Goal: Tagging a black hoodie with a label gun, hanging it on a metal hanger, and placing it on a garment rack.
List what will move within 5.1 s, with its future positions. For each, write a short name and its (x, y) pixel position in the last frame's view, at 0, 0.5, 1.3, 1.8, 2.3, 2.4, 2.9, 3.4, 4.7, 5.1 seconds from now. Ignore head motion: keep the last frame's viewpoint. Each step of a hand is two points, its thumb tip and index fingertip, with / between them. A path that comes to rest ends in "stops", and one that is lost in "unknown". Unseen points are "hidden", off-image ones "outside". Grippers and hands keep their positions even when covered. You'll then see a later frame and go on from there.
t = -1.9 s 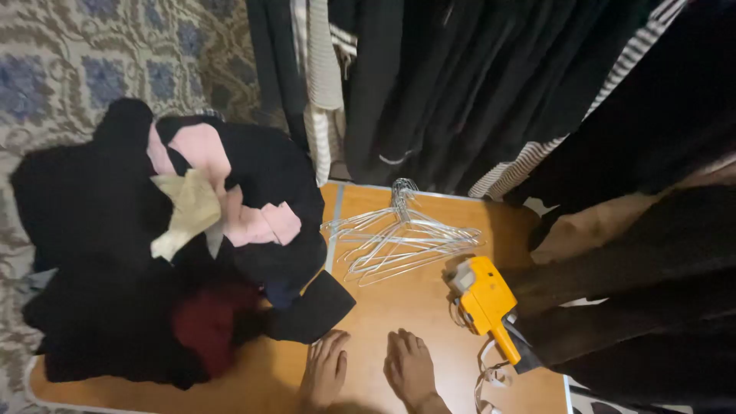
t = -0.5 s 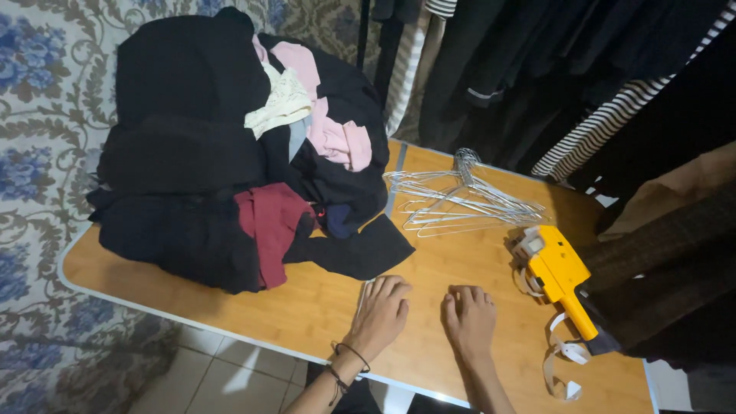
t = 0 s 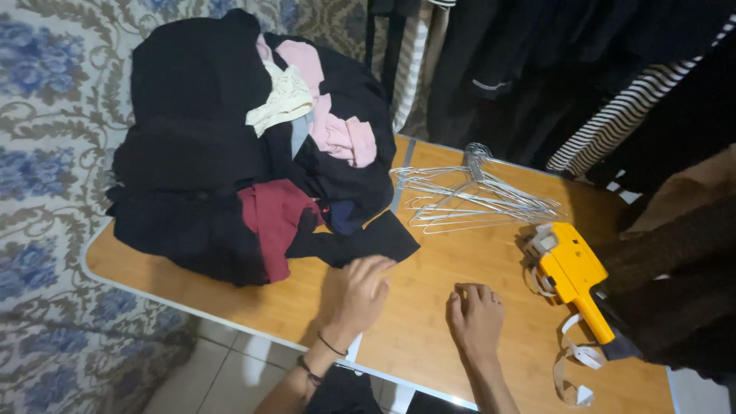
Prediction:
black hoodie: (193, 101) (193, 101) (188, 84) (183, 79) (155, 55) (141, 42) (137, 7) (184, 41) (188, 98) (179, 77)
left hand: (386, 283)/(390, 264) (253, 188)/(225, 160) (207, 127)/(181, 110) (144, 86)/(123, 78) (72, 34)/(103, 14) (55, 19)/outside outside outside (233, 193)/(230, 191) (218, 176)/(199, 158)
right hand: (455, 294)/(458, 289) (451, 294)/(455, 288) (451, 291)/(455, 284) (451, 291)/(455, 284) (450, 292)/(453, 285) (449, 293)/(454, 286) (452, 295)/(455, 287) (428, 266)/(437, 255) (239, 81)/(250, 103) (317, 18)/(281, 26)

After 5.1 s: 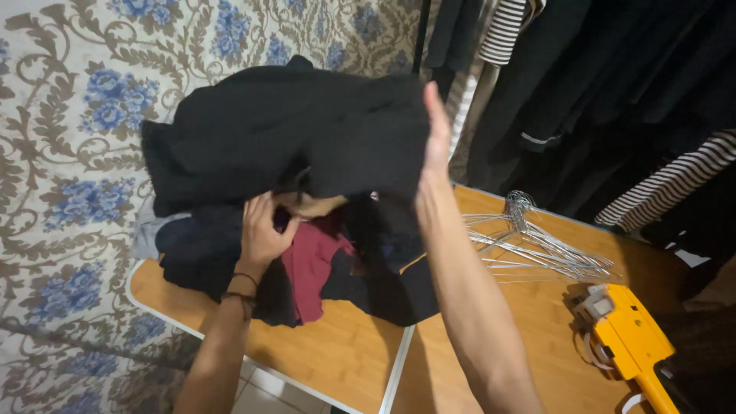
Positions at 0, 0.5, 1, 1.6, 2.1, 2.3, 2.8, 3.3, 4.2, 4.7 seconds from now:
black hoodie: (293, 132) (369, 131) (529, 228) (609, 375) (464, 346) (461, 347) (453, 346) (473, 345) (497, 308) (491, 298)
cream knit sweater: (430, 163) (430, 163) (286, 172) (312, 186) (312, 187) (319, 197) (334, 202) stops
left hand: (293, 215)/(279, 198) (304, 215)/(298, 194) (299, 217)/(291, 188) (246, 195)/(265, 187) (257, 159)/(236, 176) (247, 165)/(226, 165) (380, 291)/(374, 272) (449, 358)/(419, 303) (469, 255)/(471, 241) (448, 219)/(470, 211)
right hand: (432, 84)/(392, 88) (541, 98)/(504, 92) (537, 207)/(515, 203) (582, 299)/(563, 294) (498, 290)/(498, 310) (504, 292)/(503, 315) (504, 294)/(498, 314) (513, 377)/(533, 302) (589, 314)/(578, 297) (621, 315)/(595, 290)

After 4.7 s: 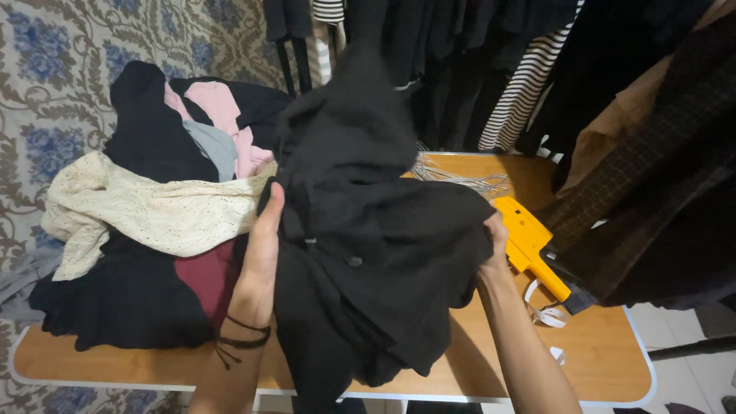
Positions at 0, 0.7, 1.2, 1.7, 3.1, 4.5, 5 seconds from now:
black hoodie: (368, 241) (358, 273) (313, 267) (267, 263) (363, 364) (412, 341) (396, 351)
left hand: (275, 186)/(307, 173) (214, 186)/(285, 156) (124, 193)/(217, 190) outside unknown
right hand: (484, 213)/(463, 201) (505, 266)/(464, 228) (429, 263)/(415, 275) (426, 276)/(407, 288) (414, 331)/(388, 342) (457, 282)/(456, 248) (409, 322)/(402, 305)

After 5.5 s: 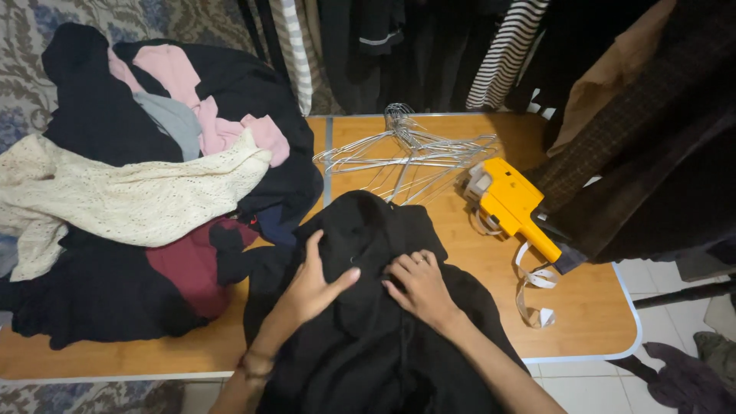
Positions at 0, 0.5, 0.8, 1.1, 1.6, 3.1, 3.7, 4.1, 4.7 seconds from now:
black hoodie: (374, 322) (377, 320) (377, 316) (381, 319) (388, 324) (373, 322) (383, 322) (388, 312) (387, 312)
left hand: (354, 277)/(318, 233) (266, 379)/(276, 324) (267, 342)/(276, 330) (300, 346)/(306, 347) (286, 378)/(311, 339) (234, 392)/(218, 398) (344, 277)/(325, 271) (344, 253)/(325, 240) (328, 262)/(323, 260)
right hand: (386, 286)/(387, 274) (455, 320)/(482, 281) (457, 314)/(481, 290) (451, 316)/(474, 298) (448, 316)/(470, 296) (390, 257)/(398, 228) (411, 250)/(428, 229) (441, 246)/(443, 239) (433, 202)/(430, 221)

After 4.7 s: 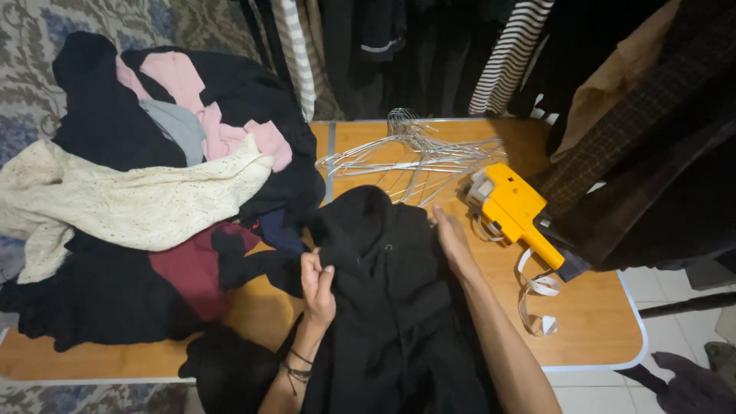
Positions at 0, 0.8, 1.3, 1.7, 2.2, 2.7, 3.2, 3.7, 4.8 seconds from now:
black hoodie: (389, 316) (392, 316) (389, 310) (396, 324) (416, 328) (423, 325) (414, 321) stops
yellow label gun: (511, 204) (511, 204) (511, 204) (511, 204) (511, 204) (511, 204) (516, 195) (512, 193) (433, 258)
left hand: (330, 265)/(325, 263) (321, 260)/(330, 234) (323, 265)/(317, 256) (333, 292)/(321, 278) (355, 325)/(344, 284) (367, 303)/(347, 266) (392, 271)/(393, 257) (382, 269)/(382, 261) (387, 247)/(383, 242)
right hand: (435, 206)/(432, 225) (415, 204)/(410, 202) (440, 256)/(448, 248) (457, 298)/(467, 298) (482, 314)/(492, 317) (473, 270)/(467, 260) (526, 233)/(548, 210) (522, 229)/(544, 208) (474, 286)/(468, 263)

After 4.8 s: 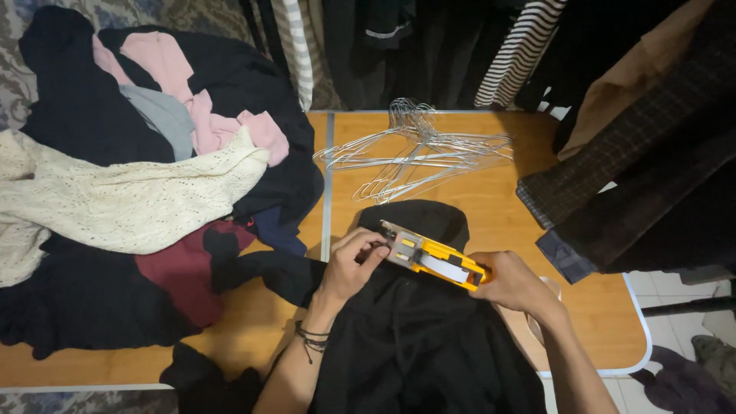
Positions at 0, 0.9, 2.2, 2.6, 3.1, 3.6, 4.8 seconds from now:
left hand: (385, 249)/(382, 243) (379, 246)/(376, 243) (376, 239)/(364, 252) stops
right hand: (474, 290)/(469, 265) (466, 289)/(466, 271) (461, 282)/(463, 270) stops

